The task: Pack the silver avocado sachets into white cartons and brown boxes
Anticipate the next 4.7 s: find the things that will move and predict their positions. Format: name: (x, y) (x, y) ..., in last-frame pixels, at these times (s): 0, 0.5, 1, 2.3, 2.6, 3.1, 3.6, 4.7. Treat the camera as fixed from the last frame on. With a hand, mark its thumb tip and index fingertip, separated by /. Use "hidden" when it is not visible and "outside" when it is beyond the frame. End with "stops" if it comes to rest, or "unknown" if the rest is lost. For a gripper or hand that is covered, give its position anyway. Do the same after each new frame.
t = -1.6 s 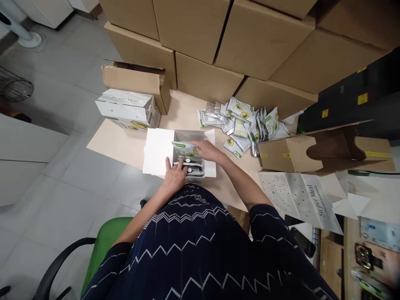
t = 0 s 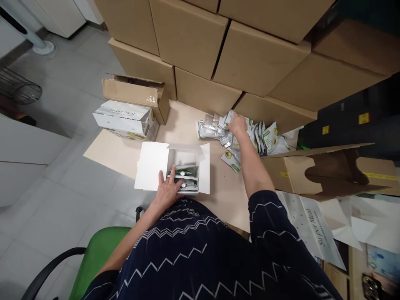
silver avocado sachet: (233, 119) (244, 117) (216, 165) (183, 160) (184, 164) stops
silver avocado sachet: hidden hidden (238, 126) (238, 126) (238, 126) (238, 126) (233, 124) (219, 164)
right hand: (230, 125)/(232, 117) (249, 122)/(246, 118) (220, 159)/(219, 159) (188, 162)/(181, 162) (188, 169)/(183, 168) (188, 164)/(182, 163) (225, 128)/(233, 120) (226, 164)/(225, 170)

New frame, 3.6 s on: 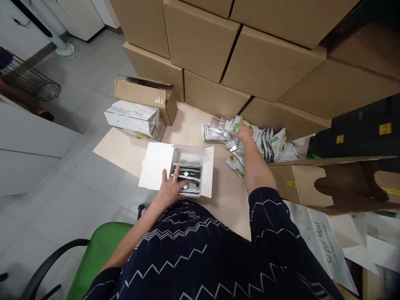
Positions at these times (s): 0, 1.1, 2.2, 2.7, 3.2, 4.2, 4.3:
silver avocado sachet: (240, 127) (223, 168) (185, 156) (187, 161) (191, 162) stops
left hand: (183, 196)/(188, 180) (184, 196)/(188, 180) (184, 196)/(188, 181) (184, 186)/(184, 175) (185, 166)/(188, 160) stops
right hand: (231, 132)/(240, 123) (230, 168)/(229, 174) (201, 159)/(188, 152) (194, 161)/(191, 161) (190, 161)/(187, 161) (252, 132)/(249, 128) (257, 135)/(253, 131)

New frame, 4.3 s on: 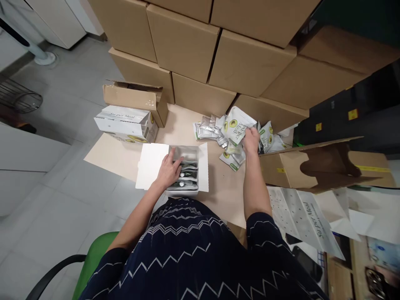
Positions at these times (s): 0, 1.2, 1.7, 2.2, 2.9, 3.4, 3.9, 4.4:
silver avocado sachet: (238, 125) (185, 154) (183, 155) (187, 158) (188, 159) (188, 159) (188, 159) hidden
silver avocado sachet: hidden (235, 145) (235, 145) (235, 145) (236, 142) (231, 148) (189, 147) (185, 154)
left hand: (179, 167)/(183, 158) (174, 159)/(173, 158) (174, 156)/(177, 147) (183, 163)/(183, 151) (183, 165)/(182, 146) (184, 164)/(181, 144) (180, 166)/(179, 156) (181, 163)/(178, 144)
right hand: (246, 129)/(242, 126) (198, 156)/(193, 151) (192, 153)/(193, 152) (181, 161)/(181, 156) (227, 152)/(237, 142) (242, 149)/(240, 146) (199, 145)/(198, 147) (184, 157)/(180, 155)

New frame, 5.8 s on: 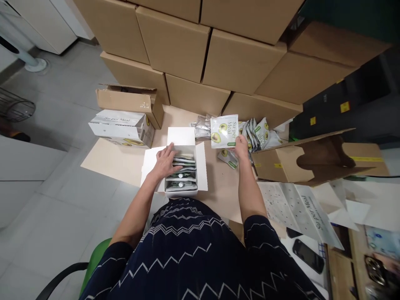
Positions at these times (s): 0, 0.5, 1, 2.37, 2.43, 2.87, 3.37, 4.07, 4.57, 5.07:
silver avocado sachet: (224, 132) (217, 151) (186, 143) (178, 153) (177, 153) (177, 153) (178, 154) (179, 154) (184, 153) (184, 153)
left hand: (180, 167)/(178, 154) (180, 168)/(178, 158) (180, 166)/(176, 149) (166, 155)/(167, 144) (164, 154)/(167, 145) (163, 152)/(169, 146) (162, 151)/(170, 149) (169, 154)/(173, 149) (177, 158)/(180, 157) (177, 157)/(179, 158)
right hand: (236, 137)/(233, 136) (222, 154)/(223, 154) (203, 143)/(199, 138) (182, 155)/(181, 156) stops

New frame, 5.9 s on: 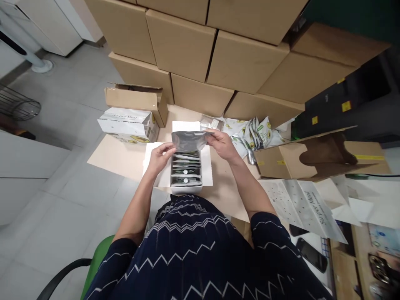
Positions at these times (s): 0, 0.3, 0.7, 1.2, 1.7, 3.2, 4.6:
silver avocado sachet: (189, 140) (188, 143) (187, 144) (185, 149) (186, 151) (189, 153) hidden
left hand: (175, 149)/(174, 149) (179, 147)/(178, 149) (174, 152)/(176, 142) (178, 152)/(180, 144) (178, 153)/(180, 148) (178, 150)/(183, 141) (178, 154)/(187, 148)
right hand: (204, 136)/(199, 134) (197, 145)/(191, 136) (194, 141)/(192, 143) (190, 148)/(189, 150) unknown

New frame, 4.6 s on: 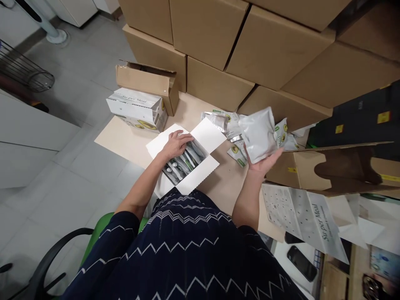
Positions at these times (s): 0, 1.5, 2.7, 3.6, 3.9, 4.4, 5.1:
silver avocado sachet: (258, 135) (190, 144) (196, 148) hidden hidden hidden hidden
left hand: (183, 145)/(193, 139) (179, 144)/(189, 140) (146, 179)/(149, 178) (164, 164)/(162, 158) (164, 166)/(164, 161) (149, 176)/(162, 166) (164, 165)/(158, 154)
right hand: (275, 146)/(260, 134) (199, 148)/(197, 149) (213, 148)/(214, 149) (196, 158)/(195, 150) (198, 161)/(191, 159) (205, 163)/(191, 161) (193, 163)/(195, 147)

